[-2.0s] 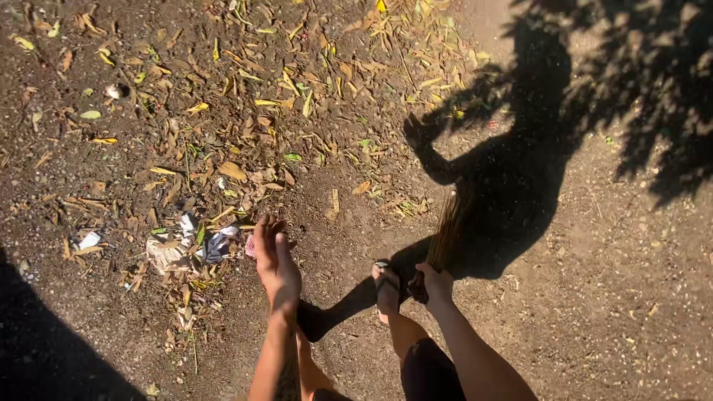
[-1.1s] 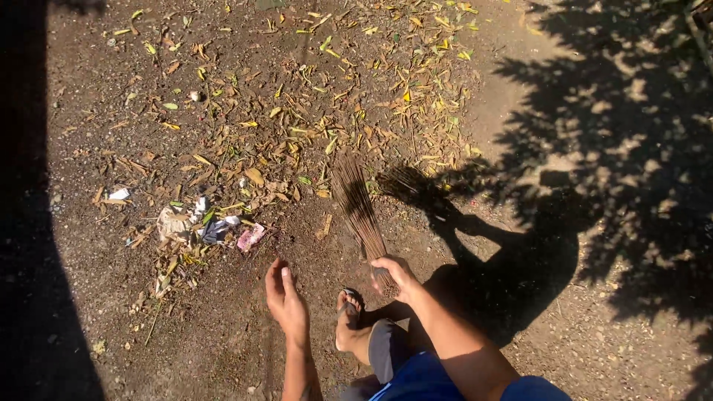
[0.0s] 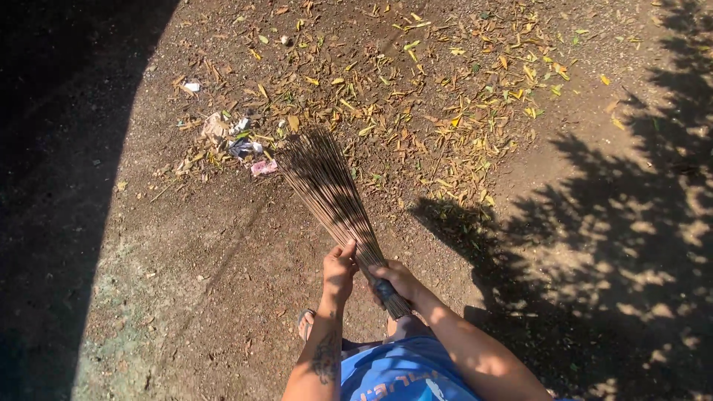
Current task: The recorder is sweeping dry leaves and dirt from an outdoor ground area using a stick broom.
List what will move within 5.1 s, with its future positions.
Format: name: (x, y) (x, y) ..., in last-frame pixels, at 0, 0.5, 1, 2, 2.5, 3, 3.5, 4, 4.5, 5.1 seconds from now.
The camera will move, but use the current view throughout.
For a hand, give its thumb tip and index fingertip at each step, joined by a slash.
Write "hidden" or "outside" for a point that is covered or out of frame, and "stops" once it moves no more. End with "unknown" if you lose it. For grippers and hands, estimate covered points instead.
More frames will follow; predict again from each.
brown stick broom: (342, 217) (362, 220) (355, 213) (363, 257) (420, 263) (468, 235) (478, 191) (465, 177) (469, 172) (508, 202)
left hand: (351, 242)/(357, 244) (376, 241)/(377, 250) (369, 240)/(363, 225) (365, 276)/(363, 279) (403, 298)/(416, 268) (462, 249)/(441, 254) (495, 206)/(499, 220) (483, 182)/(493, 206) (490, 170)/(485, 169) (537, 215)/(531, 218)
right hand: (373, 268)/(372, 277) (389, 247)/(389, 251) (383, 231)/(386, 245) (393, 277)/(401, 300) (449, 266)/(450, 279) (512, 255)/(505, 253) (515, 217)/(512, 222) (514, 189)/(510, 181) (555, 183)/(542, 182) (537, 192)/(541, 196)

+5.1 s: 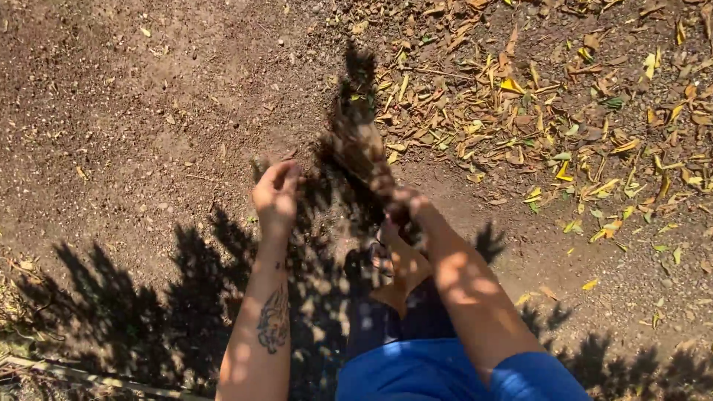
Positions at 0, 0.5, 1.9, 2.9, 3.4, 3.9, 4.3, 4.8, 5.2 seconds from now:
brown stick broom: (365, 162) (537, 138) (457, 174) (439, 150) (571, 73) (457, 153) (621, 92) (620, 118) (532, 186)
left hand: (295, 166)/(297, 162) (327, 230)/(327, 224) (396, 235)/(394, 227) (338, 236)/(339, 230) (396, 209)/(392, 204) (474, 202)/(471, 196) (472, 209)/(467, 206) (584, 127)/(570, 113) (649, 104)/(634, 87)
right hand: (383, 195)/(383, 204) (500, 187)/(498, 184) (475, 200)/(473, 207) (415, 207)/(418, 208) (560, 115)/(563, 131) (488, 180)/(485, 187) (589, 151)/(588, 155) (619, 159)/(618, 168) (553, 240)/(548, 237)

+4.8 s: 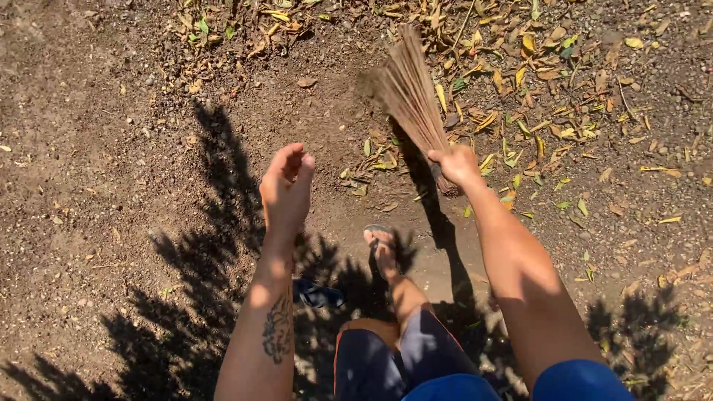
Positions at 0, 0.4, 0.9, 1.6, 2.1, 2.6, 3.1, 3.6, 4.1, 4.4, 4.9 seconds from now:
brown stick broom: (418, 114) (367, 198) (512, 122) (313, 253) (390, 178) (495, 104) (483, 106) (455, 191) (492, 149) (444, 131) (504, 189)
left hand: (310, 158)/(302, 145) (335, 127)/(326, 112) (358, 137)/(350, 123) (258, 176)/(251, 165) (305, 168)/(302, 155) (403, 165)/(384, 126) (373, 149)/(370, 136) (452, 171)/(440, 151) (461, 196)/(461, 163) (422, 144)/(419, 138) (470, 185)/(465, 158)
right hand: (427, 153)/(440, 158) (395, 247)/(402, 241) (493, 185)/(521, 182) (352, 285)/(358, 267) (417, 226)/(425, 221) (477, 170)/(487, 174) (453, 168)/(468, 177) (420, 171)/(413, 170) (430, 190)/(420, 177) (410, 161)/(400, 151) (436, 185)/(433, 183)

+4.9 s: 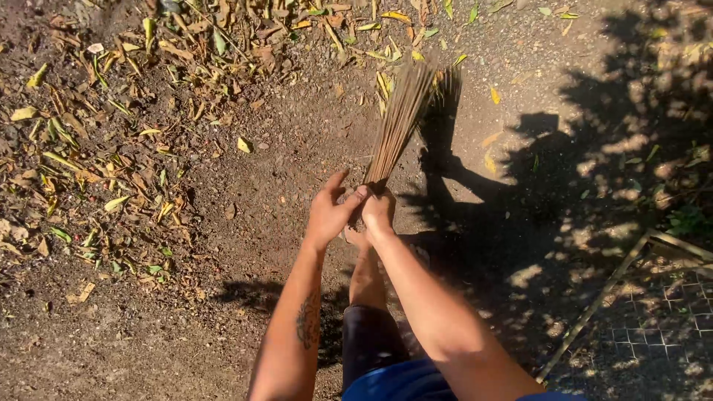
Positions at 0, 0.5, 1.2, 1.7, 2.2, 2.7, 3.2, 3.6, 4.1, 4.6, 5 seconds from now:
brown stick broom: (394, 136) (305, 73) (485, 172) (428, 189) (462, 135) (595, 180) (556, 105) (559, 242) (559, 175) (556, 167) (514, 120)
left hand: (363, 192)/(343, 168) (344, 152)/(317, 146) (424, 177)/(411, 167) (414, 211)/(397, 204) (462, 190)/(445, 183) (587, 234)/(564, 209) (574, 189)/(537, 160) (558, 243)/(552, 218) (541, 215)/(521, 193) (530, 199)/(517, 180) (498, 161)/(501, 158)
right hand: (361, 186)/(357, 188) (354, 153)/(352, 152) (457, 200)/(458, 203) (457, 224)/(458, 219) (482, 183)/(486, 171) (530, 207)/(527, 212) (512, 194)/(523, 176) (524, 238)/(515, 246) (511, 208)/(516, 206) (496, 197)/(504, 197) (468, 192)/(478, 184)

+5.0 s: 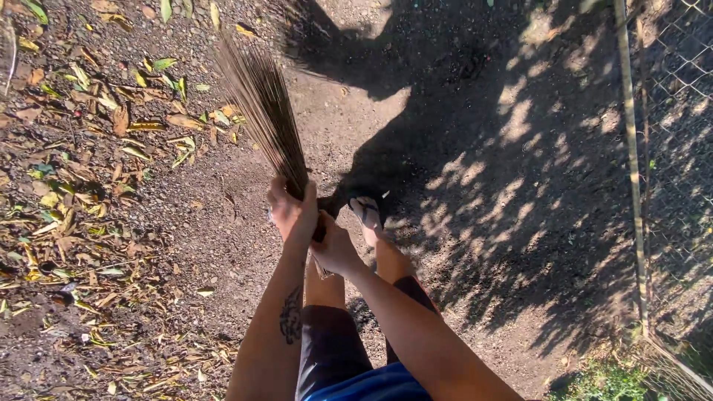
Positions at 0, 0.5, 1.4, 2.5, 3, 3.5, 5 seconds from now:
brown stick broom: (281, 139) (158, 203) (201, 221) outside outside outside outside
left hand: (306, 187)/(305, 184) (208, 231)/(200, 231) (104, 273)/(109, 264) (267, 69)/(261, 60) outside outside outside
right hand: (310, 239)/(320, 211) (220, 251)/(221, 244) (214, 297)/(226, 287) (353, 105)/(358, 81) (455, 68)/(458, 61) outside outside

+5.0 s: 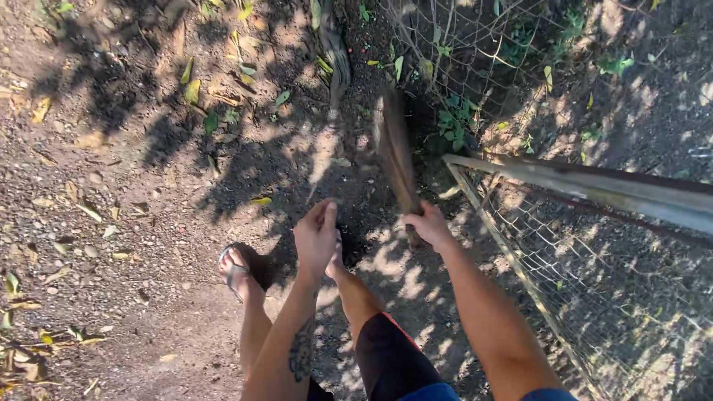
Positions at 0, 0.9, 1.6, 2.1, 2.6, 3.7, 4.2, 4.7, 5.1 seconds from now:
brown stick broom: (398, 162) (399, 119) (296, 84) (288, 39) (202, 85) (211, 112) (285, 118) (271, 132) (327, 115)
left hand: (332, 205)/(331, 203) (326, 174)/(302, 158) (264, 183)/(258, 171) (214, 177)/(213, 165) (182, 194)/(185, 182) (166, 227)/(185, 211) (191, 219)/(206, 204) (227, 208)/(241, 196) (246, 198)/(260, 190)
right hand: (403, 223)/(416, 202) (412, 186)/(417, 171) (335, 139)/(339, 99) (318, 98)/(336, 64) (245, 155)/(251, 125) (258, 176)/(271, 150) (329, 172)/(335, 144) (321, 194)/(325, 171) (345, 184)/(358, 167)

